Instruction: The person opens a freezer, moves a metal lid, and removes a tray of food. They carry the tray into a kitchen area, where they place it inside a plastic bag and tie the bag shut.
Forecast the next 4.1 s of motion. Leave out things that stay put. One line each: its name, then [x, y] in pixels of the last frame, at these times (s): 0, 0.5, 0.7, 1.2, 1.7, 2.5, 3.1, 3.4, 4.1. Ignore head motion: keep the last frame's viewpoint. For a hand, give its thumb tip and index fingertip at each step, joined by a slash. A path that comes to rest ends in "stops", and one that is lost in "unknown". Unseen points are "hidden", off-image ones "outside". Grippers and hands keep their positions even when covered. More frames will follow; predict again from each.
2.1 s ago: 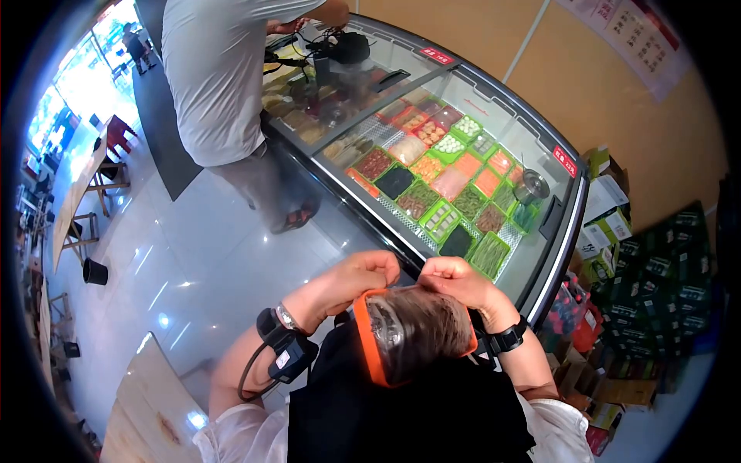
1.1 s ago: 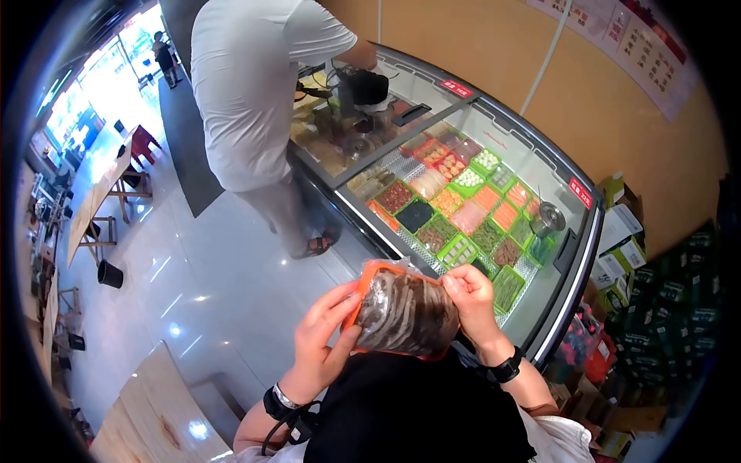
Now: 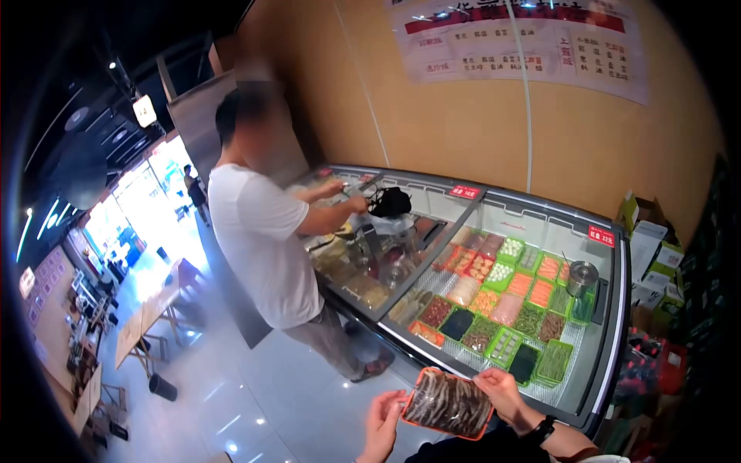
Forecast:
orange tray of plastic-wrapped food: [448, 404] [574, 367] [585, 364] stops
left hand: [398, 405]/[403, 395] [429, 418]/[434, 419] [437, 417]/[444, 421] [447, 420]/[453, 422] [434, 423]/[441, 425] [426, 427]/[432, 427] stops
right hand: [478, 379]/[477, 380] [594, 368]/[589, 368] [601, 371]/[597, 372] [590, 373]/[589, 371] [562, 391]/[561, 388] [540, 403]/[541, 403] stops

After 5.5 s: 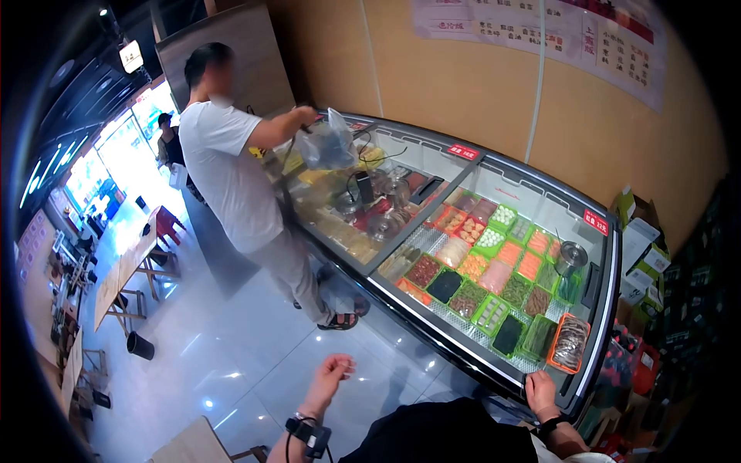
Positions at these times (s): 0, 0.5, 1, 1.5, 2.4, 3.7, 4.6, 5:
left hand: [346, 361]/[350, 359] [261, 309]/[263, 306] [296, 462]/[311, 456] [178, 304]/[174, 305] [388, 296]/[392, 294] [423, 286]/[419, 276] stops
right hand: [528, 380]/[530, 380] [511, 395]/[511, 392] [530, 448]/[527, 445] [528, 444]/[527, 444] [582, 354]/[579, 350] [529, 371]/[529, 365] stops

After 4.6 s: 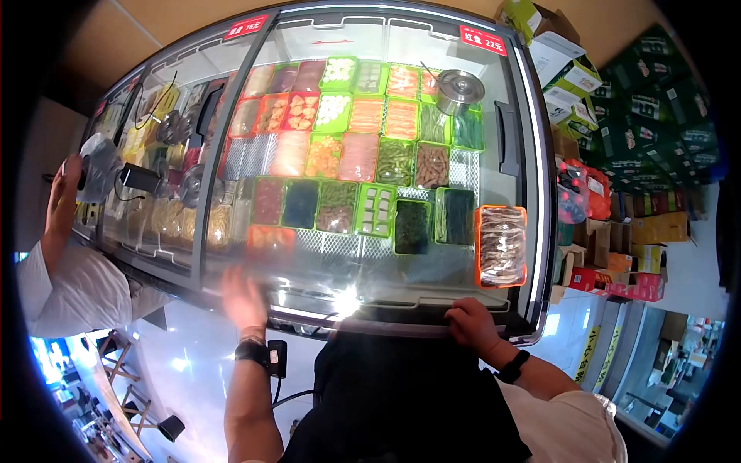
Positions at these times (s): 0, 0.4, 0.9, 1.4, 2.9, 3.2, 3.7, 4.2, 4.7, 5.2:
orange tray of plastic-wrapped food: [500, 245] [500, 245] [500, 245] [500, 245] [499, 244] [498, 243] [495, 247] [522, 293] [485, 414] [497, 449]
translucent white plastic bag with dark contents: [97, 169] [97, 169] [97, 169] [97, 169] [324, 369] [293, 389] [258, 418] [265, 442] outside outside
left hand: [249, 280]/[238, 267] [250, 279]/[238, 267] [93, 265]/[89, 253] unknown
right hand: [455, 323]/[452, 316] [453, 322]/[452, 316] [454, 322]/[452, 316] [454, 322]/[453, 315] [504, 278]/[550, 247] [499, 264]/[531, 239] [496, 266]/[510, 246] [536, 334]/[528, 311] [483, 451]/[479, 433] outside/[490, 461]

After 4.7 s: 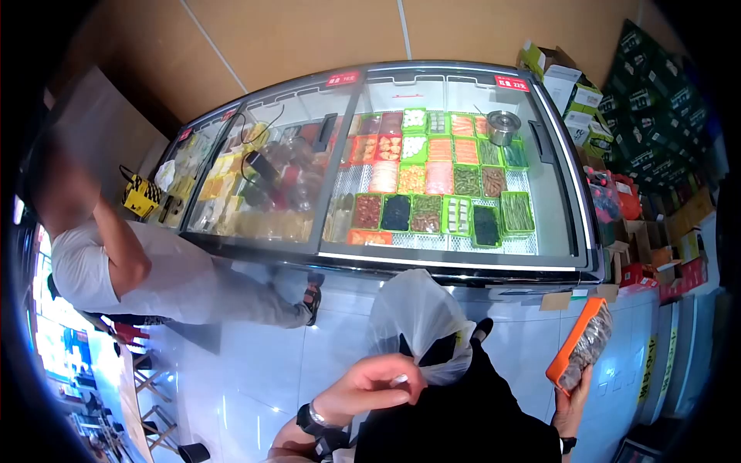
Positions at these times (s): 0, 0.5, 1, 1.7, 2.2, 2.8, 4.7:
orange tray of plastic-wrapped food: [580, 344] [599, 388] [621, 421] [658, 418] [667, 417] hidden hidden
translucent white plastic bag with dark contents: [419, 328] [439, 350] [528, 357] [637, 328] [671, 319] hidden hidden
left hand: [406, 397]/[416, 387] [460, 395]/[471, 384] [560, 352]/[562, 349] [665, 316]/[663, 315] [688, 304]/[688, 303] unknown
right hand: [592, 365]/[582, 352] [604, 409]/[597, 394] [622, 436]/[621, 426] [666, 420]/[663, 416] unknown

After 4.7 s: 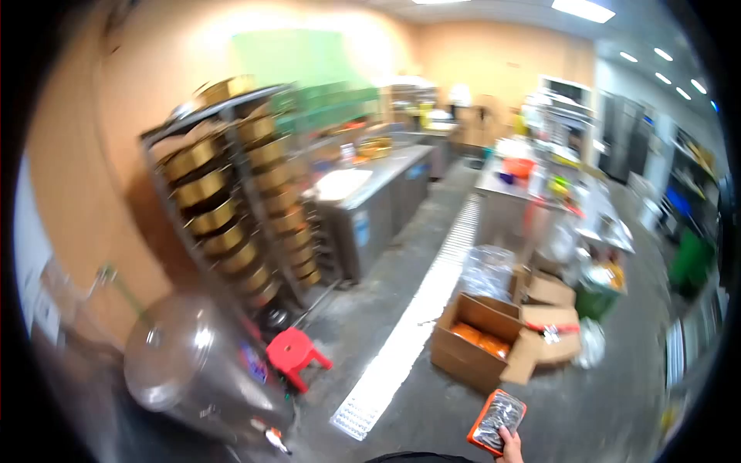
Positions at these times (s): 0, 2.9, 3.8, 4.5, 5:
orange tray of plastic-wrapped food: [498, 422] [509, 183] stops
translucent white plastic bag with dark contents: hidden [464, 139] [432, 215] [471, 313] [493, 348]
left hand: outside [453, 127]/[463, 130] [443, 205]/[447, 220] [496, 310]/[489, 334] [499, 330]/[510, 339]
right hand: [500, 429]/[500, 423] [441, 213]/[441, 216] [419, 220]/[426, 227] [475, 320]/[474, 322] [506, 337]/[508, 339]

